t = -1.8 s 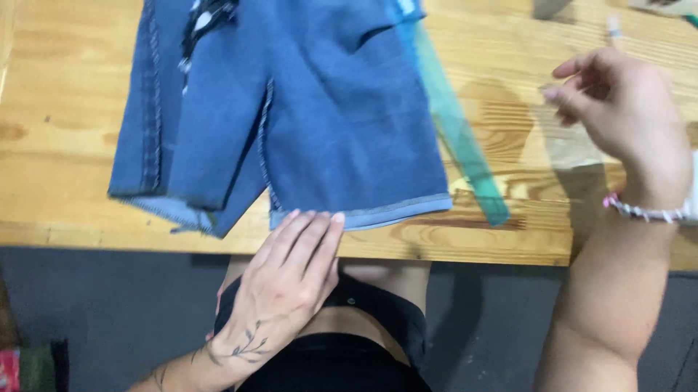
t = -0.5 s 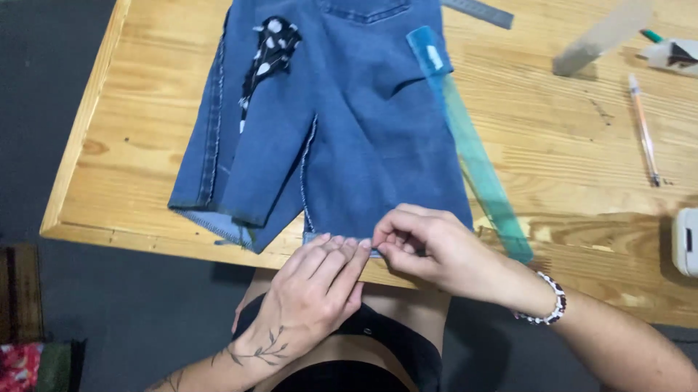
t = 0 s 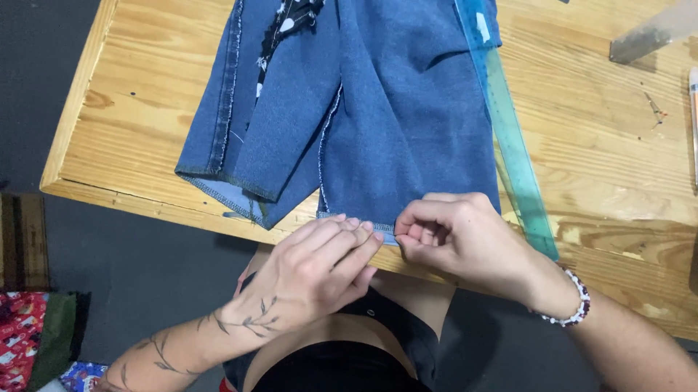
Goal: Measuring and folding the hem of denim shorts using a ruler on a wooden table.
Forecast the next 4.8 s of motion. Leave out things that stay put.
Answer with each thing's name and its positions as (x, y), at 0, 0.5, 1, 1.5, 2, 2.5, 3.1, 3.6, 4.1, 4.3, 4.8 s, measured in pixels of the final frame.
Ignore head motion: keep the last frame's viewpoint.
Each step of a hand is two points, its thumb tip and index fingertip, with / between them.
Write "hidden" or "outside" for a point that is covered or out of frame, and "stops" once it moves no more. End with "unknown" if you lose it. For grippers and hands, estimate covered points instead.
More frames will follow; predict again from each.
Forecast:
blue denim shorts: (351, 98) (353, 108) (356, 115) (362, 124) (364, 123) (355, 121) (354, 123) (353, 109) (347, 109) (344, 113) (341, 122)
left hand: (372, 255)/(379, 236) (341, 235)/(350, 236) (367, 220)/(366, 242) (387, 225)/(375, 241) (378, 228)/(379, 237) (365, 233)/(368, 237) (363, 230)/(370, 234) (341, 220)/(322, 212) (301, 203)/(292, 204) (301, 196)/(304, 214) (317, 214)/(307, 222)
right hand: (402, 242)/(403, 248) (407, 246)/(408, 251) (411, 244)/(406, 249) (411, 245)/(410, 248) (392, 245)/(395, 242) (384, 229)/(391, 241) (391, 213)/(412, 203) (439, 229)/(478, 210) (473, 220)/(481, 235) (487, 232)/(505, 253) (464, 218)/(463, 239)

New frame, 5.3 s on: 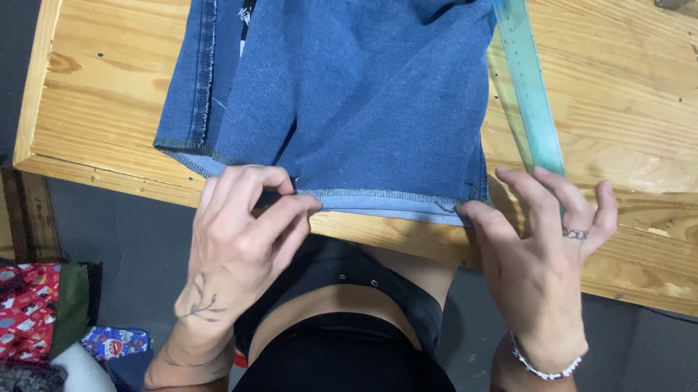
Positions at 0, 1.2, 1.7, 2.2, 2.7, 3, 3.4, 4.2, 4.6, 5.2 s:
translucent teal ruler: (529, 82) (653, 189) (396, 88) (405, 77) (398, 81) (398, 82) (400, 83) (576, 93) (563, 97) (563, 97)
blue-headed sewing pin: hidden hidden hidden hidden hidden hidden hidden hidden outside (686, 75)
left hand: (304, 204)/(310, 203) (387, 271)/(365, 216) (391, 262)/(371, 210) (370, 236)/(375, 209) (379, 237)/(374, 201) (374, 236)/(374, 201) (370, 235)/(374, 203) (375, 243)/(382, 207) (381, 248)/(388, 208) (376, 245)/(387, 208)
right hand: (466, 208)/(461, 215) (685, 160)/(654, 161) (406, 136)/(399, 106) (406, 117)/(405, 93) (396, 126)/(405, 101) (396, 129)/(406, 105) (397, 130)/(407, 106) (572, 127)/(575, 102) outside (686, 73)/(691, 82)

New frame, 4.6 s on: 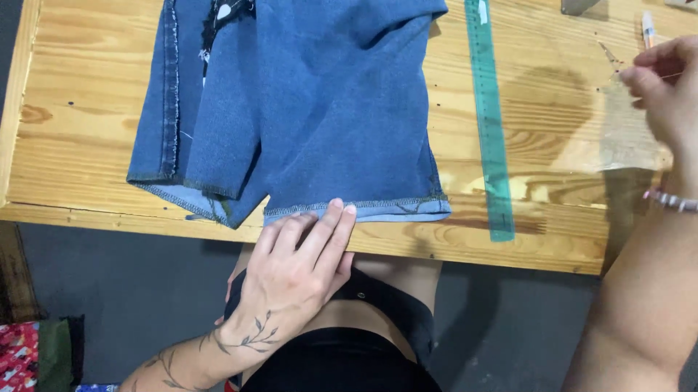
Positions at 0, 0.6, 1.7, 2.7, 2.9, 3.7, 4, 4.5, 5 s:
blue denim shorts: (292, 98) (292, 98) (292, 98) (288, 85) (290, 85) (291, 91) (292, 95) stops
blue-headed sewing pin: (615, 68) (604, 69) (371, 206) (355, 211) (355, 210) (359, 213) (360, 213) (353, 213) (350, 216)
left hand: (349, 249)/(351, 211) (345, 248)/(350, 211) (346, 246)/(349, 207) (315, 222)/(313, 221) (313, 216)/(311, 225) (328, 201)/(326, 212) (339, 211)/(335, 215) (326, 215)/(333, 219) (338, 213)/(327, 235)
right hand: (619, 74)/(633, 68) (603, 68)/(609, 74) (380, 206)/(380, 202) (379, 215)/(380, 216) (379, 217)/(379, 216) (379, 216)/(379, 216) (378, 219)/(380, 217) (361, 213)/(366, 215) (352, 216)/(374, 195)

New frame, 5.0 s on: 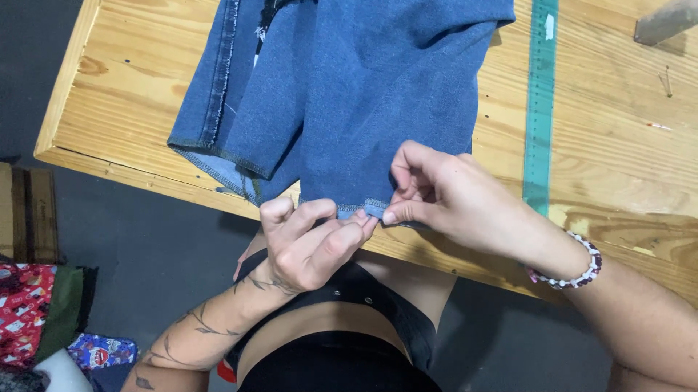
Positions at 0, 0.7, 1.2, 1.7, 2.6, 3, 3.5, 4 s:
blue denim shorts: (347, 87) (341, 92) (350, 88) (370, 85) (348, 99) (344, 99) (340, 101) (348, 87)
left hand: (369, 211)/(355, 231) (363, 215)/(336, 241) (378, 195)/(378, 214) (339, 170)/(349, 195) (354, 231)/(379, 209) (359, 240)/(394, 210) (397, 255)/(398, 210) (443, 230)/(468, 209)
right hand: (381, 216)/(408, 198) (413, 192)/(422, 174) (454, 239)/(488, 228) (528, 205)/(509, 224) (505, 233)/(508, 221) (431, 226)/(434, 197) (467, 209)/(464, 184) (464, 237)/(477, 227)

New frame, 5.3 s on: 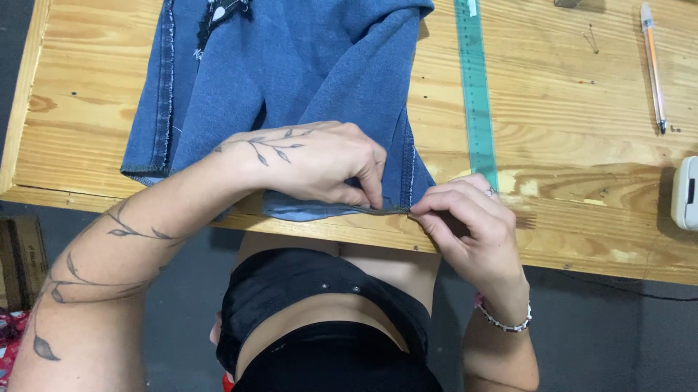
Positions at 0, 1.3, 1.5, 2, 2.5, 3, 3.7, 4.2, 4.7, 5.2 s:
blue denim shorts: (278, 82) (281, 89) (284, 89) (279, 92) (270, 93) (260, 92) stops
translucent teal ruler: (476, 96) (476, 96) (476, 96) (476, 96) (476, 96) (476, 96) (519, 86) (406, 89) (395, 96) (403, 99)
left hand: (367, 206)/(377, 213) (377, 216)/(377, 211) (390, 210)/(382, 209) (380, 194)/(371, 178) (325, 200)/(340, 191) (383, 279)/(384, 194) (334, 216)/(381, 191) (338, 219)/(382, 197) (355, 227)/(388, 206) (341, 225)/(356, 199)
right hand: (417, 205)/(417, 213) (413, 207)/(414, 210) (412, 207)/(413, 208) (411, 203)/(403, 200) (417, 199)/(397, 194) (418, 203)/(400, 193) (517, 145)/(539, 127) (380, 138)/(393, 91) (374, 146)/(390, 105) (380, 143)/(398, 100)

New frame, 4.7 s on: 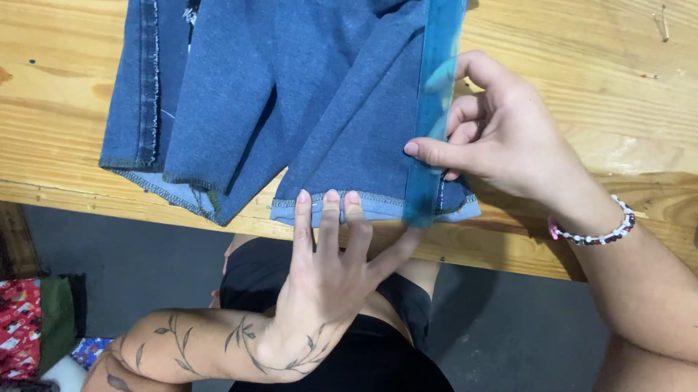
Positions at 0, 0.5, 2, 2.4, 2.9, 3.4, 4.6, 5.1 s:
translucent teal ruler: (436, 87) (447, 92) (444, 94) (444, 94) (445, 95) (492, 82) (538, 65) (538, 65)
sewing pin: (664, 24) (664, 24) (664, 24) (664, 24) (664, 24) (664, 24) (633, 20) (684, 11)
left hand: (379, 238)/(423, 222) (366, 240)/(385, 212) (361, 233)/(394, 200) (359, 234)/(395, 199) (357, 229)/(390, 196) (353, 226)/(398, 198) (380, 243)/(406, 202) (371, 239)/(409, 197)
right hand: (409, 149)/(432, 100) (419, 148)/(445, 95) (413, 149)/(441, 102) (415, 148)/(443, 102) (415, 148)/(441, 103) (480, 134)/(480, 68) (630, 28)/(642, 54) (663, 34)/(670, 34)

